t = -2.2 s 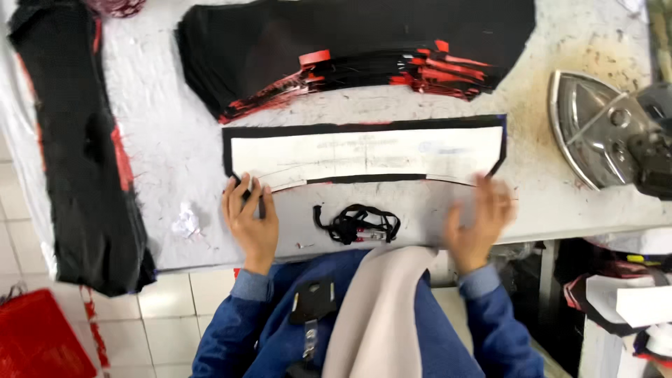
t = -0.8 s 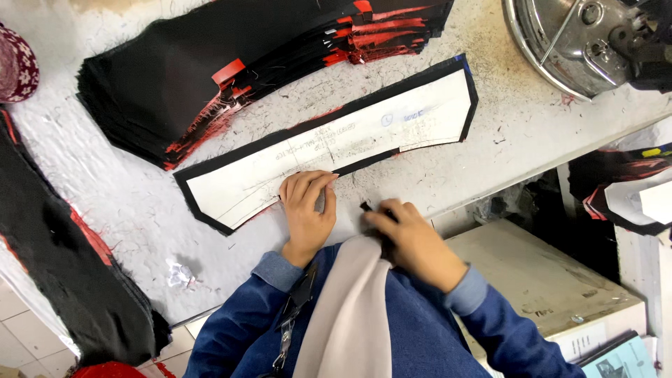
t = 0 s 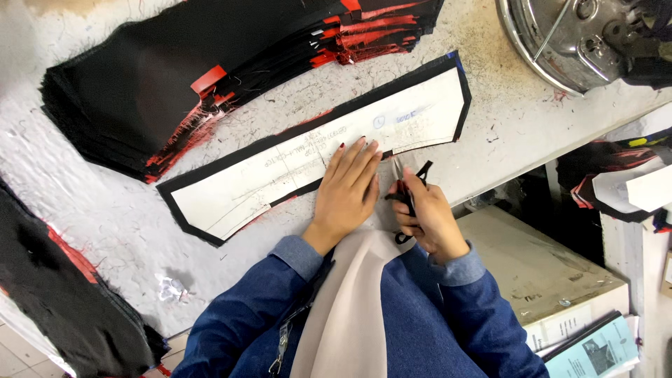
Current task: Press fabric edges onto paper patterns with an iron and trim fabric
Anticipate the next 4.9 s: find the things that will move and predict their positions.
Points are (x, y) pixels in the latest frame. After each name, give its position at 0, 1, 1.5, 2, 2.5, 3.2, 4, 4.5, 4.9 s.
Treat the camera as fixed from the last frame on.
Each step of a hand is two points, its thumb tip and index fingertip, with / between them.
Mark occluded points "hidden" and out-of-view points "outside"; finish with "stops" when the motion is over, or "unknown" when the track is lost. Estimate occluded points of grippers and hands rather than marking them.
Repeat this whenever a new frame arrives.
thread snips with black strap: (403, 189) (392, 181) (391, 187) (291, 232) (275, 231) (272, 231) (276, 230) (345, 228) (362, 214)
left hand: (377, 173)/(383, 152) (376, 181)/(388, 151) (372, 182)/(385, 159) (248, 205)/(242, 187) (247, 204)/(236, 183) (247, 204)/(236, 183) (247, 204)/(236, 183) (251, 205)/(239, 186) (347, 193)/(346, 179)
right hand: (407, 167)/(390, 193) (394, 160)/(388, 187) (394, 168)/(387, 194) (289, 217)/(289, 249) (276, 220)/(276, 250) (272, 216)/(276, 246) (273, 213)/(277, 242) (360, 235)/(338, 205) (410, 173)/(398, 162)

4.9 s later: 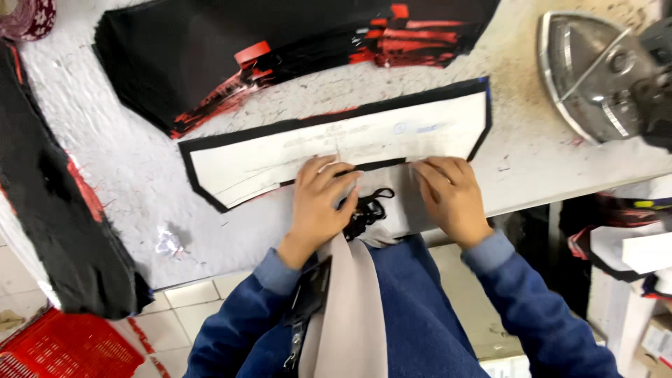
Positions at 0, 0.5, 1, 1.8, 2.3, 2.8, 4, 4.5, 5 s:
black and red fabric collar piece: (368, 166) (383, 165) (391, 163) (390, 156) (391, 157) (390, 157) (383, 160) (348, 168) (359, 163)
metal steam iron: (609, 79) (609, 79) (609, 79) (609, 79) (609, 79) (609, 79) (476, 170) (454, 164) (483, 145)
left hand: (356, 188)/(358, 174) (388, 175)/(382, 158) (384, 164)/(380, 161) (379, 163)/(362, 149) (379, 161)/(361, 148) (377, 158)/(363, 150) (379, 160)/(360, 151) (353, 178)/(330, 156) (340, 169)/(328, 155)
right hand: (420, 183)/(412, 170) (406, 158)/(405, 157) (406, 160)/(405, 159) (401, 153)/(422, 136) (398, 207)/(370, 191) (412, 183)/(411, 147) (442, 225)/(460, 191) (411, 197)/(435, 174) (460, 151)/(482, 134)

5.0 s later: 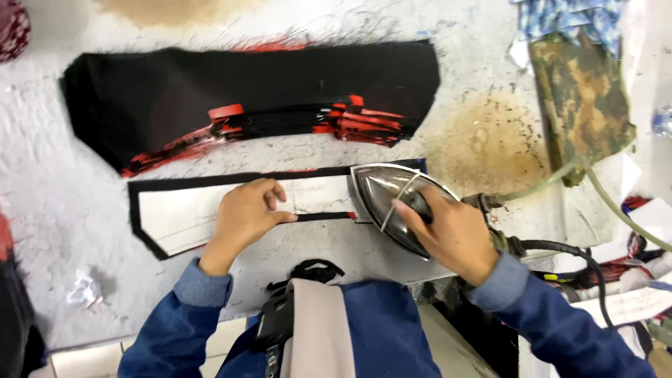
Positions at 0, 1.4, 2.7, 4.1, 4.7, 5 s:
black and red fabric collar piece: (310, 216) (292, 217) stops
metal steam iron: (420, 212) (358, 239) (245, 253) (156, 313) (514, 189) (509, 227)
left hand: (291, 221)/(281, 206) (270, 220)/(261, 210) (227, 227)/(225, 222) (181, 244)/(148, 247) (180, 241)/(153, 245) (179, 242)/(149, 240)
right hand: (399, 213)/(417, 200) (355, 269)/(367, 245) (279, 264)/(303, 236) (248, 238)/(278, 211) (527, 146)/(548, 147) (353, 195)/(364, 172)

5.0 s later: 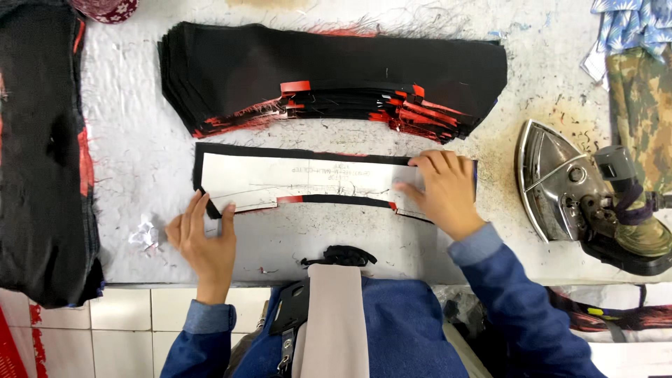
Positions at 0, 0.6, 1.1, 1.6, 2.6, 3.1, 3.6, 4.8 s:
white paper pattern: (336, 177) (393, 198) (408, 279) stops
black and red fabric collar piece: (336, 198) (336, 198) (344, 180) (366, 67) (339, 58) stops
black fabric collar piece with red print: (42, 152) (42, 152) (42, 152) (42, 152) (42, 152) (31, 153) (287, 246) (363, 245)
left hand: (232, 204)/(208, 197) (204, 204)/(201, 191) (227, 178)/(210, 177) (177, 40)/(178, 56) (79, 142)/(74, 129) (35, 210)/(49, 216) (345, 267)/(342, 245) (353, 294)/(353, 265)
right hand: (397, 186)/(412, 165) (482, 235)/(479, 214) (439, 198)/(465, 190) (507, 68)/(520, 66) (394, 127)/(404, 90) (379, 176)/(386, 166) (346, 198)/(341, 206) (366, 262)/(370, 286)

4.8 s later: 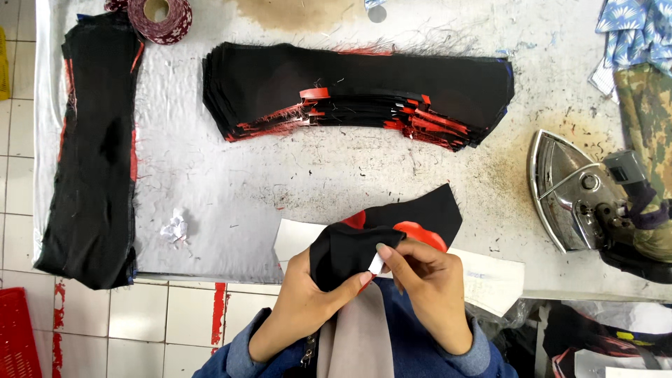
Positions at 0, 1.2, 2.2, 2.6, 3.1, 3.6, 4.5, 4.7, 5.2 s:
left hand: (368, 273)/(369, 248) (371, 287)/(362, 267) (372, 289)/(363, 266) (376, 290)/(366, 260) (367, 293)/(363, 280) (375, 291)/(364, 269) (371, 289)/(362, 284) (365, 294)/(358, 287) (379, 292)/(369, 277)
right hand: (381, 249)/(385, 273) (384, 291)/(382, 287) (389, 288)/(393, 296) (396, 298)/(384, 282) (386, 298)/(389, 295) (388, 297)/(387, 288) (390, 297)/(388, 281) (388, 297)/(391, 287) (395, 298)/(389, 286)

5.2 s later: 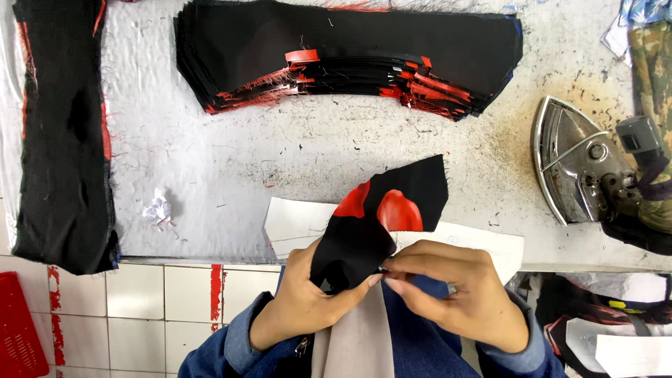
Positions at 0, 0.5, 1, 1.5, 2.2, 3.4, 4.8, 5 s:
black fabric collar piece with red print: (373, 220) (405, 234) (400, 225) (348, 239) stops
left hand: (374, 275)/(364, 259) (343, 277)/(349, 273) (380, 250)/(377, 255) (347, 276)/(341, 287) (361, 271)/(354, 283) (376, 289)/(358, 306) (370, 284)/(365, 294) (370, 284)/(368, 290)
right hand: (392, 282)/(385, 269) (374, 286)/(376, 258) (392, 253)/(400, 245) (435, 258)/(444, 276) (375, 273)/(376, 268) (388, 289)/(382, 288) (387, 282)/(380, 282) (385, 285)/(379, 277)

